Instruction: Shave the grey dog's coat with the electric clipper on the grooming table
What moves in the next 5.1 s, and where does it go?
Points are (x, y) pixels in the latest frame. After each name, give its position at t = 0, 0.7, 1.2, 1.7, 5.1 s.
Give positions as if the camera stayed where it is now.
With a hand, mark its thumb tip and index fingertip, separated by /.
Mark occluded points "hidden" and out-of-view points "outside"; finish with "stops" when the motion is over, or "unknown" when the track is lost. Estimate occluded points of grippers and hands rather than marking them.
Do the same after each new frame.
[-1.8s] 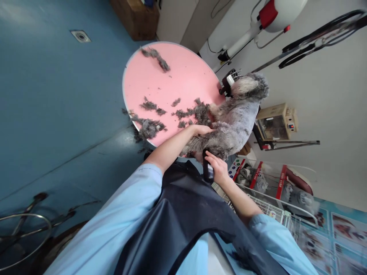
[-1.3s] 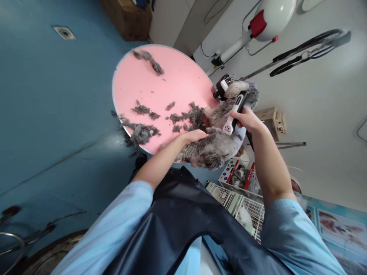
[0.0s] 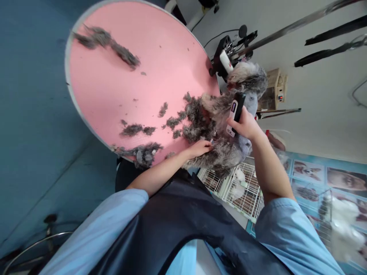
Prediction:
black and white electric clipper: (235, 115) (228, 116) (255, 119) (232, 123) (236, 148)
grey dog: (231, 126) (234, 127) (233, 122) (234, 122) (234, 119)
left hand: (213, 149)/(213, 152) (215, 150)/(211, 153) (229, 139)/(226, 142) (224, 139)/(225, 141) (216, 146)/(217, 146)
right hand: (223, 123)/(227, 116) (220, 125)/(228, 118) (241, 121)/(249, 115) (226, 127)/(230, 121) (227, 157)/(227, 150)

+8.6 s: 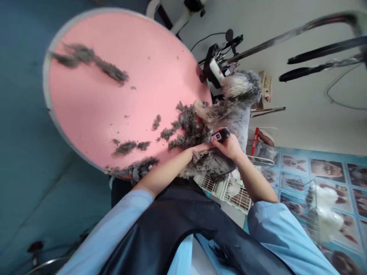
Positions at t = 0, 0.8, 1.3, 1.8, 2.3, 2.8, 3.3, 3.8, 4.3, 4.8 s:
black and white electric clipper: (221, 136) (251, 133) (240, 144) (227, 141) (224, 145) (223, 150) (223, 155) (216, 169) (212, 171) (205, 171)
grey dog: hidden (216, 127) (207, 123) (206, 123) (204, 123) (205, 121) (207, 122) (209, 124) (217, 125) (216, 126)
right hand: (215, 140)/(220, 133) (249, 134)/(246, 131) (239, 147)/(237, 138) (229, 143)/(223, 139) (226, 147)/(220, 143) (223, 151)/(220, 148) (221, 158)/(220, 153) (214, 171)/(214, 165) (212, 171)/(211, 166) (207, 170)/(206, 165)

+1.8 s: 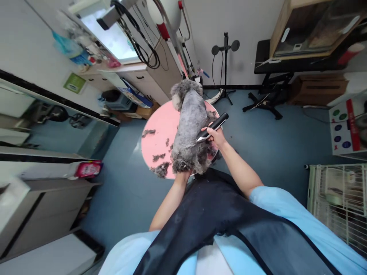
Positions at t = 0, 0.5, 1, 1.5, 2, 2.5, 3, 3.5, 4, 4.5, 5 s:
black and white electric clipper: (212, 128) (212, 134) (212, 139) (213, 145) (210, 165) (205, 167) (199, 168) (192, 171) (194, 171) (193, 169) (215, 169)
right hand: (206, 129)/(210, 127) (204, 135)/(208, 134) (204, 141)/(207, 138) (202, 149)/(206, 144) (197, 166)/(204, 160) (196, 166)/(203, 162) (191, 165)/(198, 162) (185, 164)/(193, 163) (186, 167)/(194, 165) (186, 164)/(191, 159) (207, 164)/(210, 161)

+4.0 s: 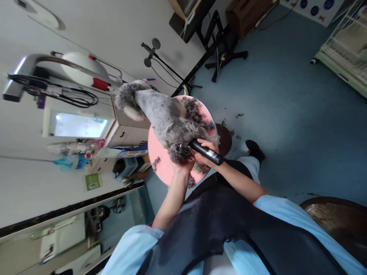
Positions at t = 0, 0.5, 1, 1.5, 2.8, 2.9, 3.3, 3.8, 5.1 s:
black and white electric clipper: (206, 152) (205, 152) (219, 132) (207, 135) (191, 137) (188, 138) (188, 141) (195, 137) (189, 135)
grey dog: (164, 119) (165, 122) (163, 117) (158, 113) (143, 108) (143, 107) (142, 106) (143, 103) (141, 102)
left hand: (174, 151)/(179, 148) (176, 151)/(184, 151) (188, 144)/(189, 144) (165, 123)/(171, 128) (161, 103)/(162, 113) (160, 103)/(163, 113) (159, 103)/(161, 113) (157, 104)/(159, 112) (157, 104)/(158, 111)
right hand: (196, 155)/(201, 147) (195, 153)/(196, 145) (208, 135)/(209, 131) (198, 139)/(199, 133) (180, 142)/(185, 132) (179, 143)/(182, 135) (182, 144)/(182, 137) (183, 140)/(186, 131) (178, 141)/(182, 133)

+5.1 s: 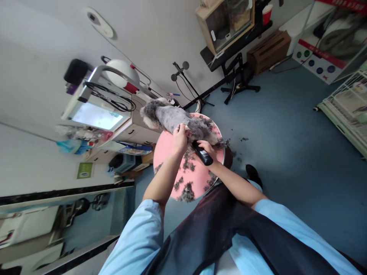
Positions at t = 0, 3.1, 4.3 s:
black and white electric clipper: (202, 154) (195, 87) (158, 126)
grey dog: (174, 120) (184, 126) hidden
right hand: (193, 157)/(198, 150) (191, 90)/(193, 88) (160, 128)/(159, 124)

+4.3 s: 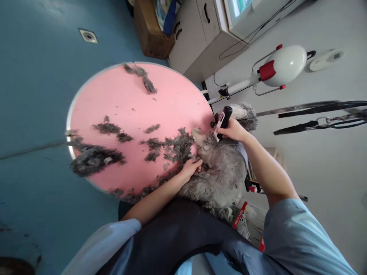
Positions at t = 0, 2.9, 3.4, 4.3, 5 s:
black and white electric clipper: (222, 124) (204, 164) (214, 154) (212, 156) (243, 143)
grey dog: hidden (228, 162) (226, 166) (224, 168) (218, 165)
right hand: (219, 127)/(222, 123) (204, 168)/(205, 163) (209, 166)/(212, 159) (207, 167)/(209, 158) (238, 149)/(238, 143)

